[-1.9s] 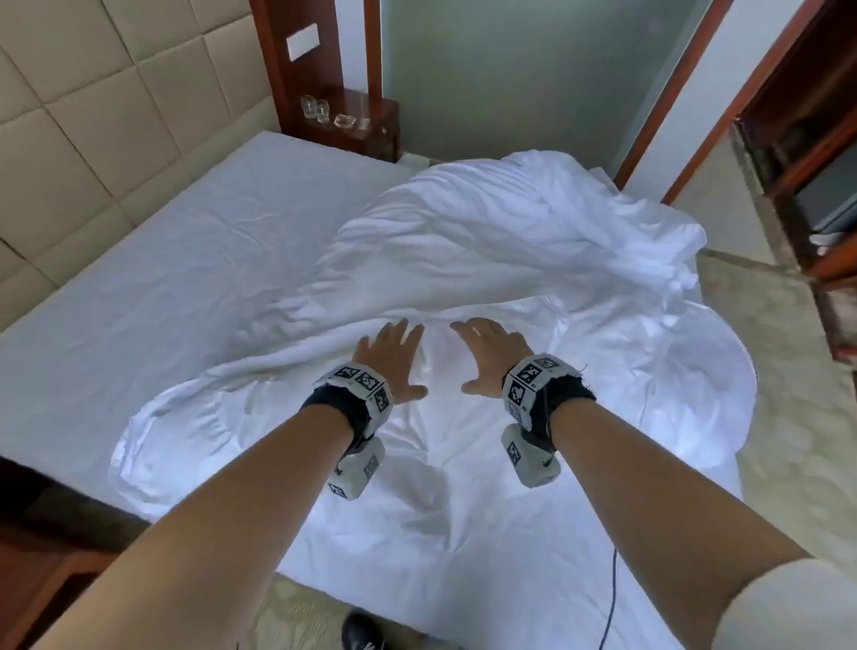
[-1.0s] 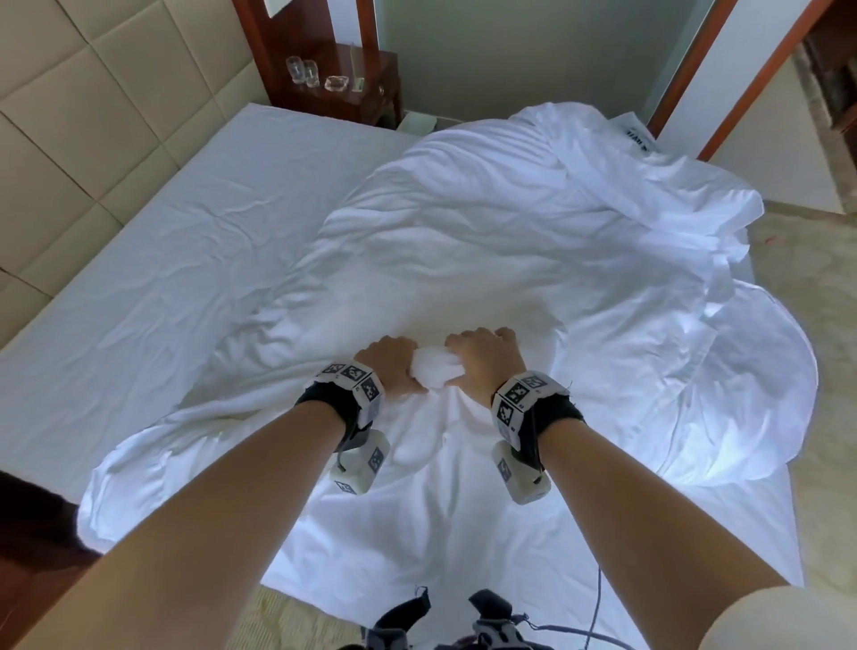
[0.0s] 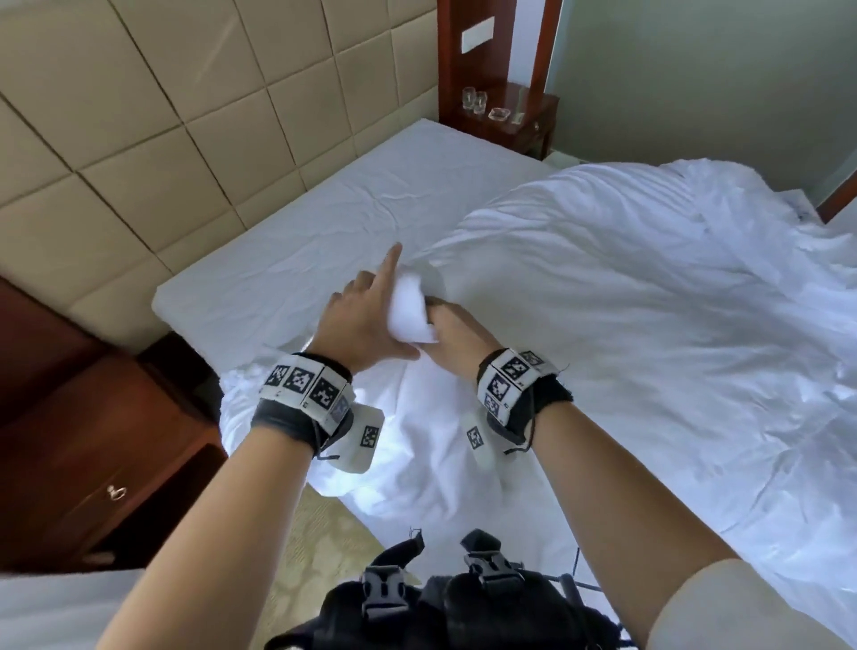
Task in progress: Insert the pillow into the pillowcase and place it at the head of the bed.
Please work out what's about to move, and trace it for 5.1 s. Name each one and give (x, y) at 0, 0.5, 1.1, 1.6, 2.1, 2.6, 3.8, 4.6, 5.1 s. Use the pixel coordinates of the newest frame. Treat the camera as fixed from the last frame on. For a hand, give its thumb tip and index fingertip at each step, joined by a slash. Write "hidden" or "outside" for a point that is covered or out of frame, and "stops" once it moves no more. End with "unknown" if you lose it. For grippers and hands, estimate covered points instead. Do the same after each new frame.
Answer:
white duvet: (589, 348) (479, 359) (406, 343) (352, 331) (387, 327) (347, 288) (453, 288) stops
left hand: (423, 354)/(395, 258) (117, 261)/(100, 255) (116, 312)/(54, 208) (150, 232)/(151, 229) (180, 190)/(188, 193) (130, 159)/(145, 157) (133, 171)/(140, 176) (349, 189)/(360, 170) (383, 231)/(400, 201)
right hand: (412, 335)/(405, 321) (317, 386)/(346, 374) (232, 291)/(230, 286) (191, 242)/(216, 225) (323, 240)/(332, 217) (272, 129)/(268, 136) (216, 160)/(220, 165) (413, 212)/(425, 200) (436, 248)/(453, 221)

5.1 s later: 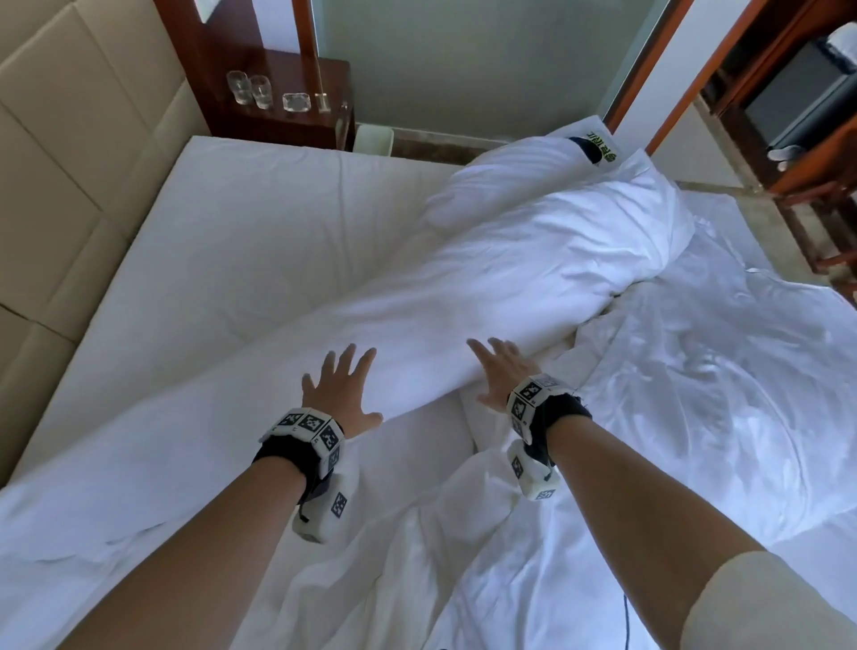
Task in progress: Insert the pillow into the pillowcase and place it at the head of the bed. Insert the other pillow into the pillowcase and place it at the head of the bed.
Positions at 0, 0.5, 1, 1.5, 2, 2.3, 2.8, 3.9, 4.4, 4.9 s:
white duvet: (482, 409) (438, 385) (435, 385) (275, 378) (347, 415) (347, 415) (347, 415) (347, 415) (347, 415) (442, 373)
left hand: (381, 413)/(370, 347) (357, 416)/(333, 350) (309, 351)/(319, 333) outside outside outside outside outside (593, 596)/(539, 555) (559, 499)/(527, 468)
right hand: (481, 397)/(472, 341) (439, 351)/(425, 317) (432, 304)/(424, 303) (80, 212)/(64, 167) (142, 322)/(162, 332) (191, 406)/(211, 417) (314, 573)/(330, 559) (625, 606)/(604, 584) (626, 500)/(579, 463) (570, 442)/(547, 433)

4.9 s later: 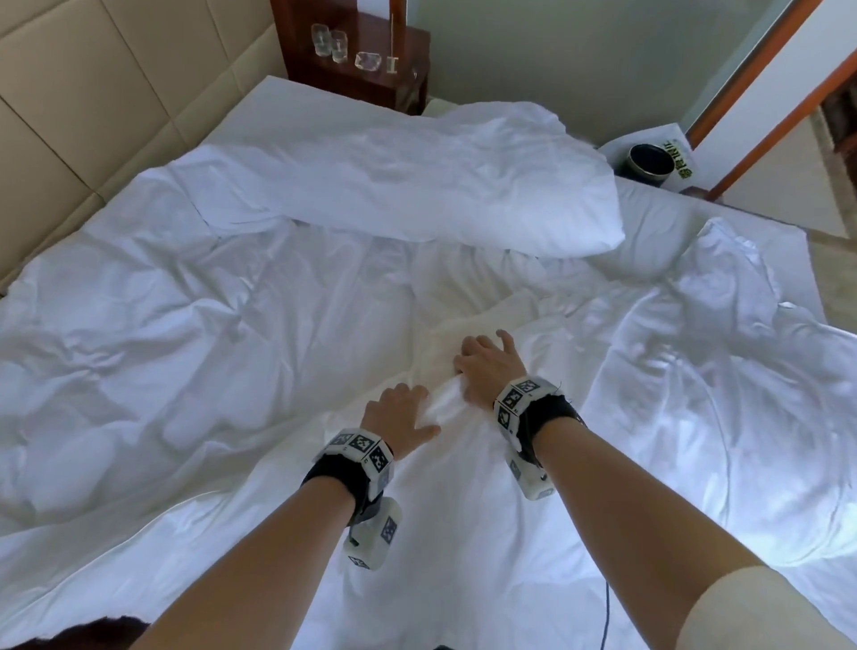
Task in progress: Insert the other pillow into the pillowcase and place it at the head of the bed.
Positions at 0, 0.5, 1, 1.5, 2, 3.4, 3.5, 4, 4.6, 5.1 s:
white duvet: (428, 335) (425, 337) (433, 357) (457, 337) (423, 352) (419, 461) (428, 465) (459, 460) (459, 460) (488, 441)
left hand: (439, 425)/(427, 395) (423, 393)/(409, 368) (452, 442)/(431, 401) (513, 492)/(496, 457) (507, 610)/(482, 550) outside outside outside outside (765, 603)/(662, 543)
right hand: (471, 381)/(456, 370) (458, 378)/(437, 326) (470, 410)/(458, 380) (550, 466)/(535, 430) (570, 562)/(556, 511) outside outside outside outside (762, 590)/(704, 540)

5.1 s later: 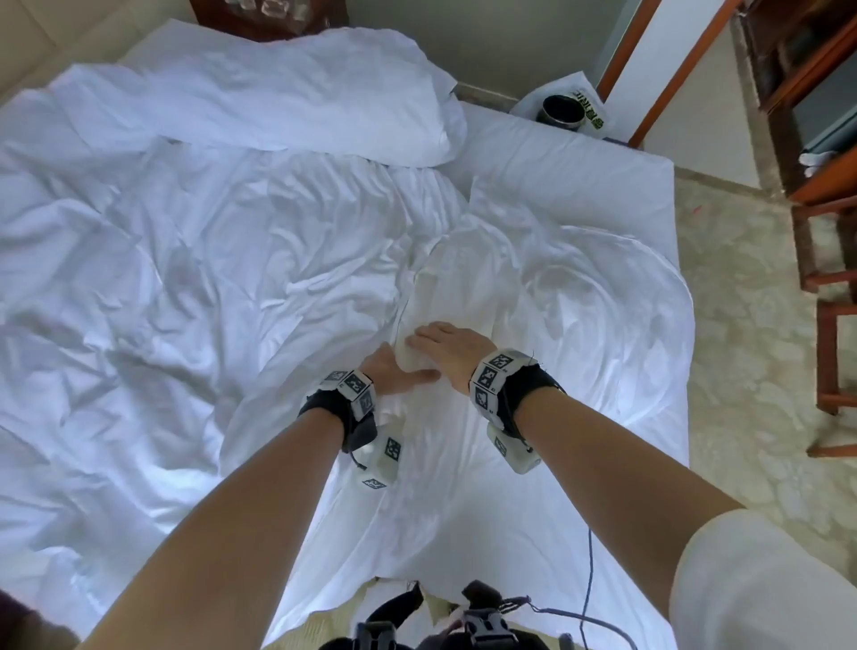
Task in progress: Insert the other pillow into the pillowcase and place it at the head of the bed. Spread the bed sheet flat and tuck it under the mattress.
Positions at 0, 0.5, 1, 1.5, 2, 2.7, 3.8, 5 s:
white duvet: (308, 308) (327, 302) (352, 334) (418, 412) (337, 361) (337, 361) (337, 361) (409, 345)
left hand: (446, 375)/(408, 358) (466, 372)/(471, 344) (596, 490)/(580, 440) outside outside outside (706, 438)/(696, 427) (798, 576)/(765, 580)
right hand: (448, 367)/(412, 335) (508, 343)/(456, 303) (632, 476)/(655, 457) outside outside outside (769, 409)/(736, 370) (826, 533)/(745, 512)

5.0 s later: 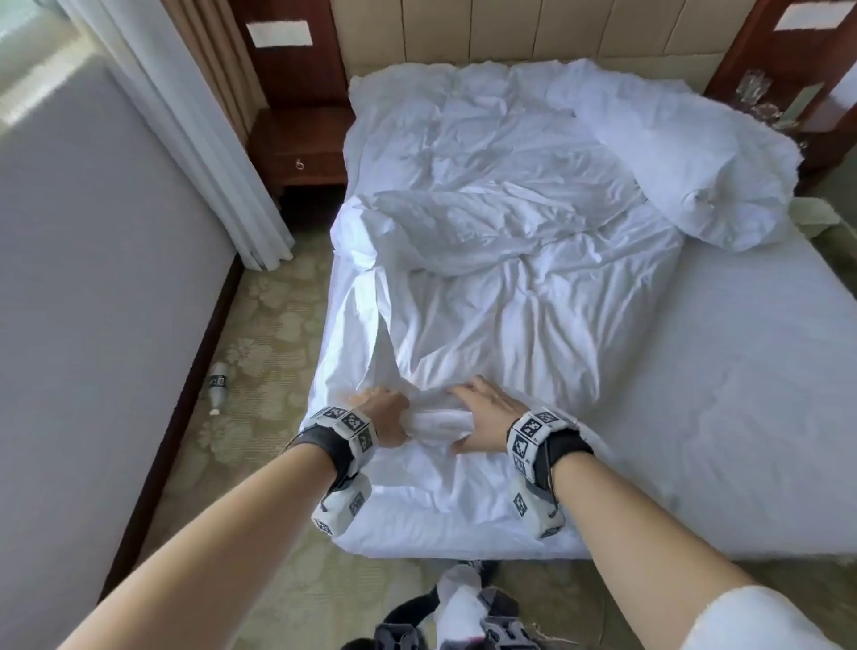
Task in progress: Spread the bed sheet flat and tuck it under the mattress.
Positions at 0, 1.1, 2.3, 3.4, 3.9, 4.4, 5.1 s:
white duvet: (509, 268) (495, 272) (495, 272) (495, 272) (453, 224) (477, 241) (526, 207)
left hand: (410, 433)/(402, 421) (391, 580)/(390, 573) (465, 403)/(463, 406) (419, 326)/(381, 311) (416, 315)/(377, 307) (458, 289)/(416, 248) (574, 246)/(572, 251)
right hand: (449, 451)/(447, 391) (508, 563)/(502, 557) (557, 384)/(546, 382) (402, 275)/(363, 236) (418, 258)/(410, 263) (574, 259)/(571, 262) (594, 286)/(584, 215)

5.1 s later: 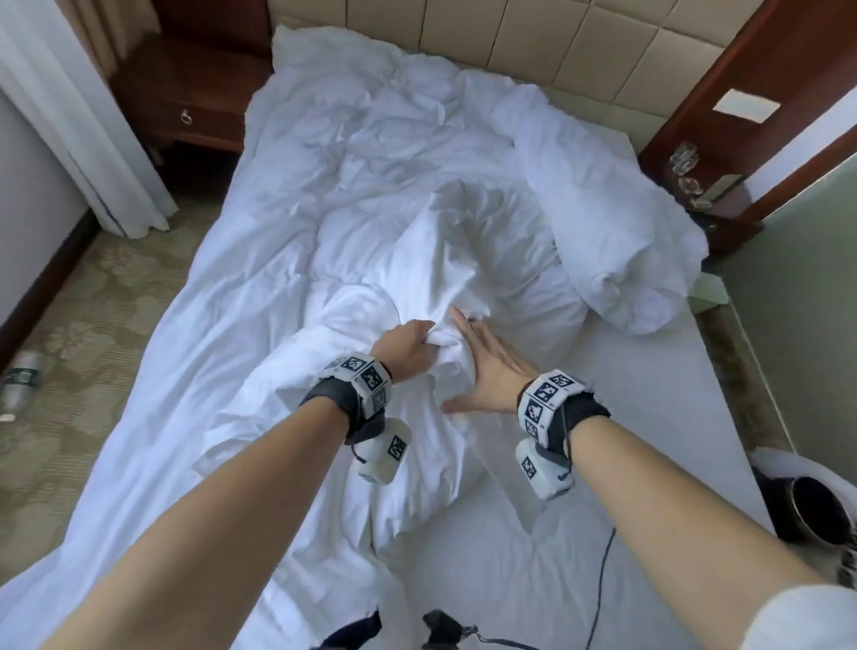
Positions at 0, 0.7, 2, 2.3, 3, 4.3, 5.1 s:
white duvet: (382, 281) (527, 412) outside outside outside (421, 329) (421, 329)
left hand: (434, 344)/(433, 348) (595, 539)/(556, 514) outside outside outside outside outside
right hand: (444, 407)/(453, 308) (697, 542)/(668, 527) outside outside outside outside outside

